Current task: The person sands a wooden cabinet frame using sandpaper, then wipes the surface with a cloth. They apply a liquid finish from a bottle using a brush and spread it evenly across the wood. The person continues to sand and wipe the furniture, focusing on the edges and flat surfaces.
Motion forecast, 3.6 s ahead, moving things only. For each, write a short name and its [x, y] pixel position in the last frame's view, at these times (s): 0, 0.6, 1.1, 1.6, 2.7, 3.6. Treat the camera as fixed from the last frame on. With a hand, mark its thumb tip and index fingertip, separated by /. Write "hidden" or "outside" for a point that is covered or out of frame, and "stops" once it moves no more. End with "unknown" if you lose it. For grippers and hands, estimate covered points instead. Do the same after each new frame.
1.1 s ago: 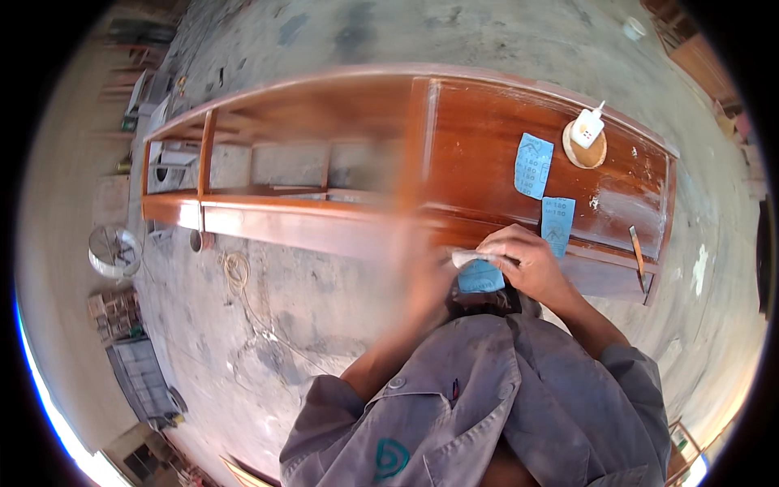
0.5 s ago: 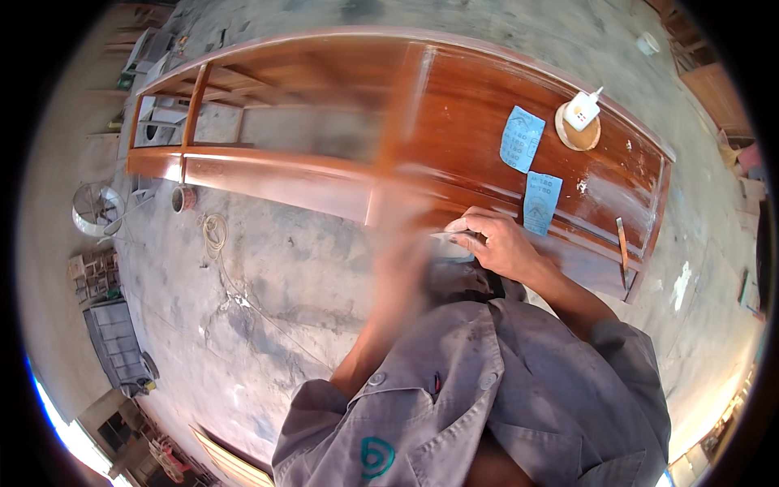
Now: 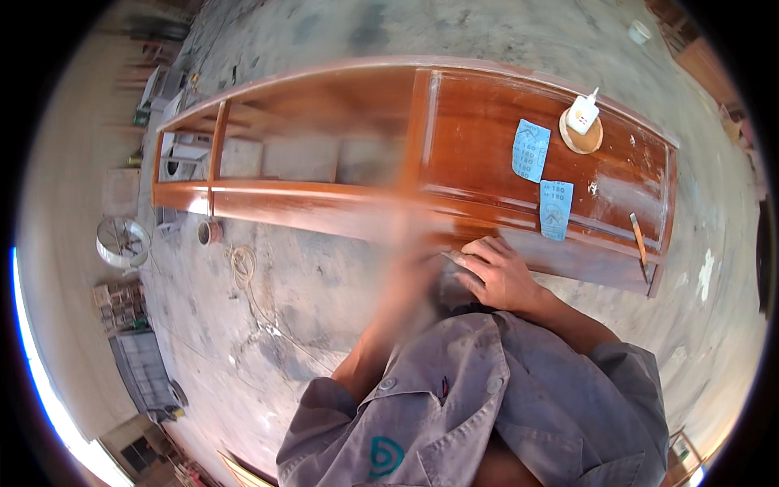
folded sandpaper piece, grey with blue backing: [453, 261] [409, 223] [443, 194] [483, 202] [474, 199] hidden
left hand: [441, 259]/[444, 250] [381, 210]/[385, 208] [352, 169]/[345, 180] [346, 168]/[340, 180] stops
right hand: [465, 270]/[456, 254] [406, 223]/[412, 217] [459, 202]/[452, 196] [482, 206]/[473, 201] [481, 205]/[475, 197] [440, 136]/[439, 142]

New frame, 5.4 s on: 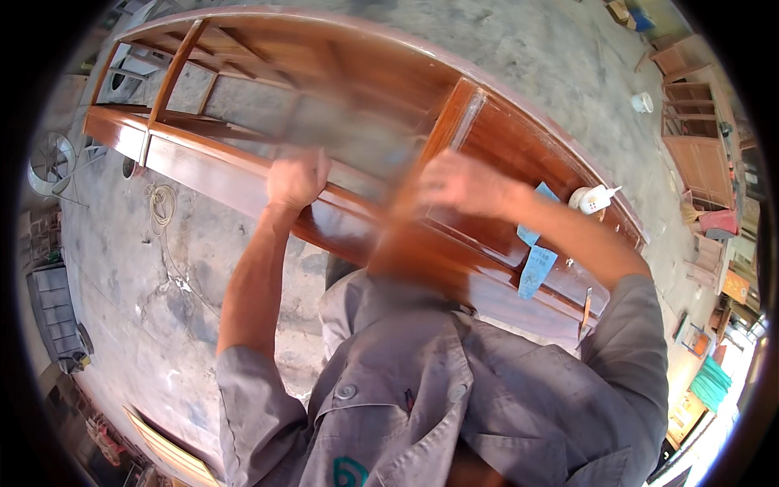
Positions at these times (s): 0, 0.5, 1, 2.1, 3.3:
folded sandpaper piece, grey with blue backing: hidden hidden [443, 183] [441, 195] [430, 226]
right hand: [436, 196]/[431, 199] [433, 205]/[428, 209] [438, 180]/[446, 175] [441, 190]/[450, 190] [426, 221]/[435, 219]

